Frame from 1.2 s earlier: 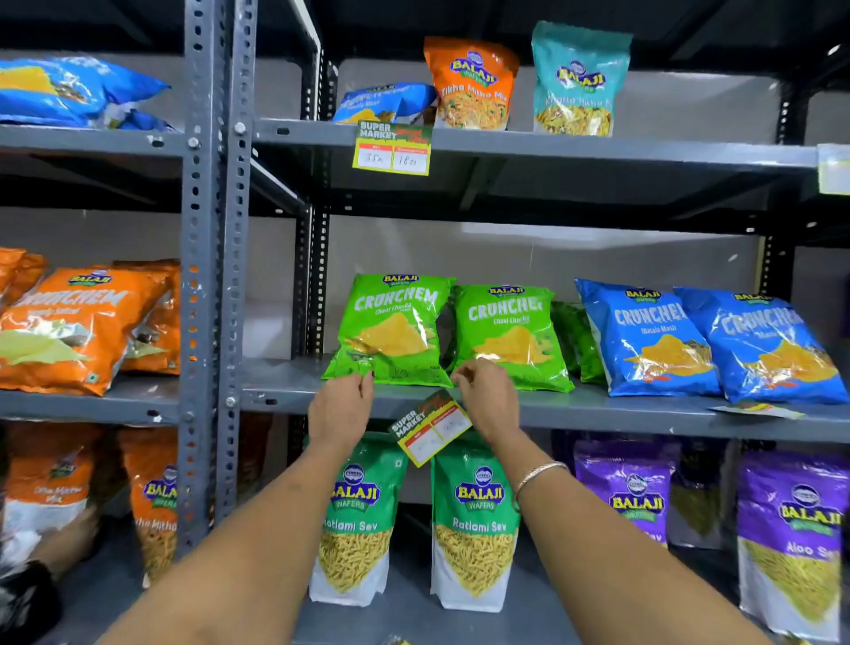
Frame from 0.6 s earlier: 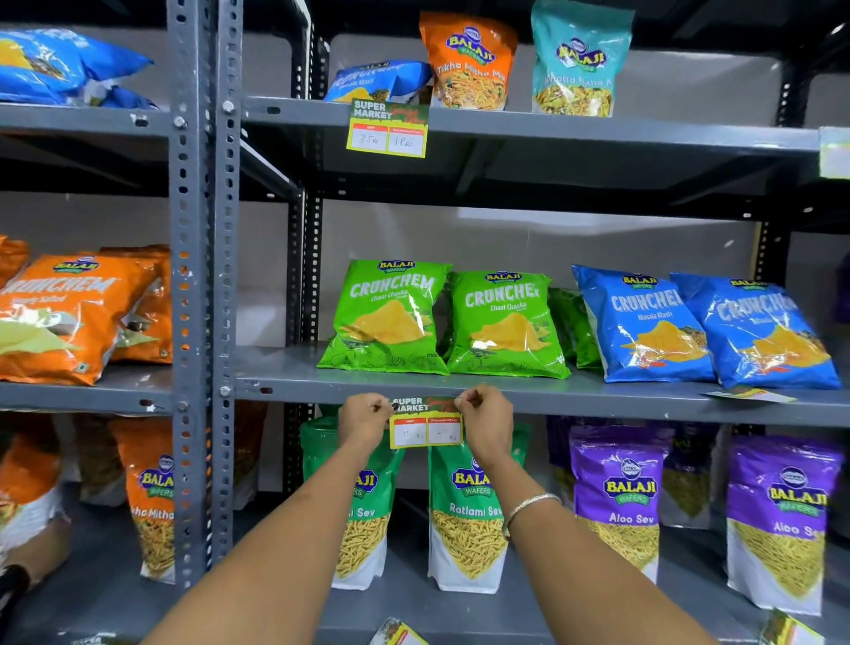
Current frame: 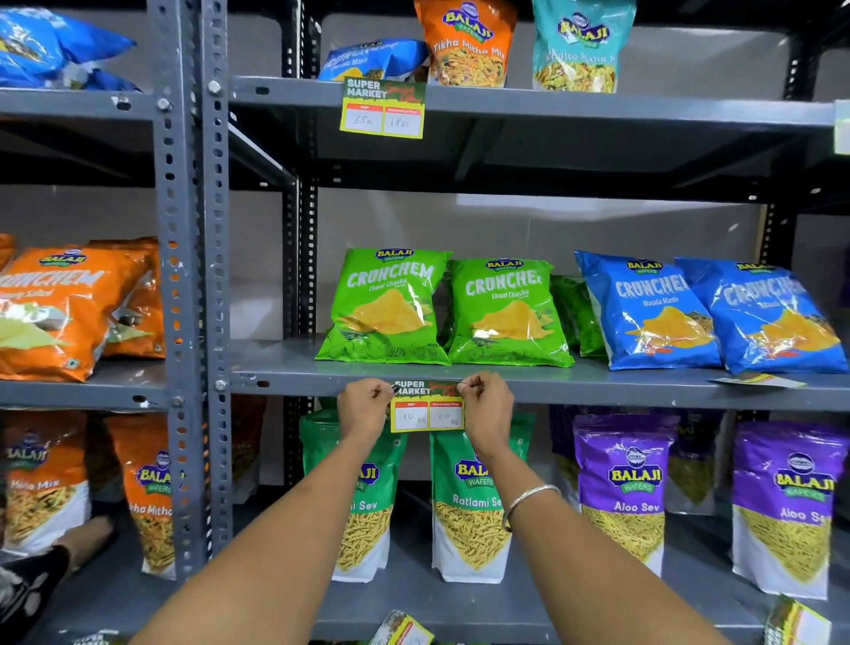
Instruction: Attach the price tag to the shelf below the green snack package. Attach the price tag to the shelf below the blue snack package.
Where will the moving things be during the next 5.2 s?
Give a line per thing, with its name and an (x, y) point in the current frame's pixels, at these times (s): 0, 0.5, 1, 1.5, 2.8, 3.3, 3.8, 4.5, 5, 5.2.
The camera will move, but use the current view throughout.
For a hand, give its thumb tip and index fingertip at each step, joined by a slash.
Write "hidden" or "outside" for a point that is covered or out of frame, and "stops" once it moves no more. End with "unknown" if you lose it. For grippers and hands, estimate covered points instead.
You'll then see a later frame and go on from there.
yellow and green price tag: (760, 382) (760, 382) (760, 382) (760, 382) (823, 419) (798, 418) (806, 415) stops
left hand: (388, 389)/(391, 389) (399, 382)/(398, 402) (418, 381)/(393, 402) (585, 356)/(566, 366) (794, 422)/(820, 432) (768, 418)/(788, 427) (776, 413)/(796, 427) (784, 398)/(771, 422) (730, 462)/(758, 503) (754, 615)/(769, 642)
right hand: (464, 385)/(459, 390) (428, 381)/(461, 381) (454, 380)/(475, 383) (743, 328)/(737, 335) (849, 404)/outside (815, 408)/(820, 416) (808, 399)/(836, 417) (829, 395)/(845, 428) (837, 475)/(843, 487) (814, 586)/(802, 587)

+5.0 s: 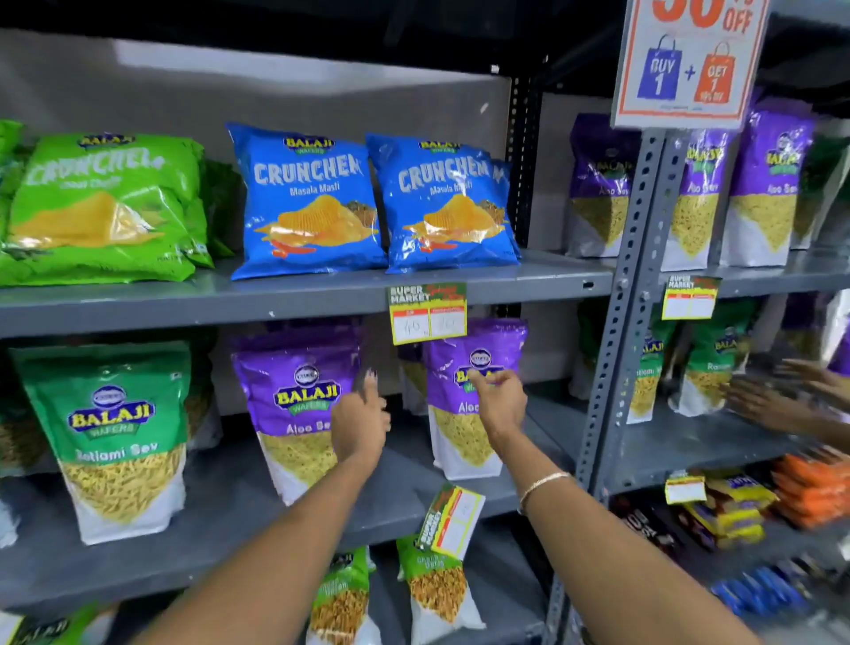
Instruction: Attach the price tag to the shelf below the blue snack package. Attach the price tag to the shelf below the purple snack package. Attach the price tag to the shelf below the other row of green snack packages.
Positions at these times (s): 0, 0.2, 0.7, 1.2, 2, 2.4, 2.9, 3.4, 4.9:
yellow and green price tag: (450, 520) (450, 520) (456, 540) (457, 537) (461, 536) (438, 543) stops
yellow and green price tag: (7, 628) (7, 628) (7, 628) (7, 628) (7, 628) (7, 628) (7, 628) outside outside
left hand: (370, 373)/(390, 412) (412, 509)/(409, 534) (432, 528)/(424, 550) (437, 521)/(427, 545) (438, 516)/(419, 533) (282, 521)/(263, 538) outside outside outside
right hand: (471, 372)/(479, 382) (467, 473)/(459, 475) (481, 512)/(475, 517) (484, 514)/(476, 517) (480, 516)/(491, 511) (396, 476)/(404, 461) (12, 590)/(23, 576) outside outside/(1, 622)

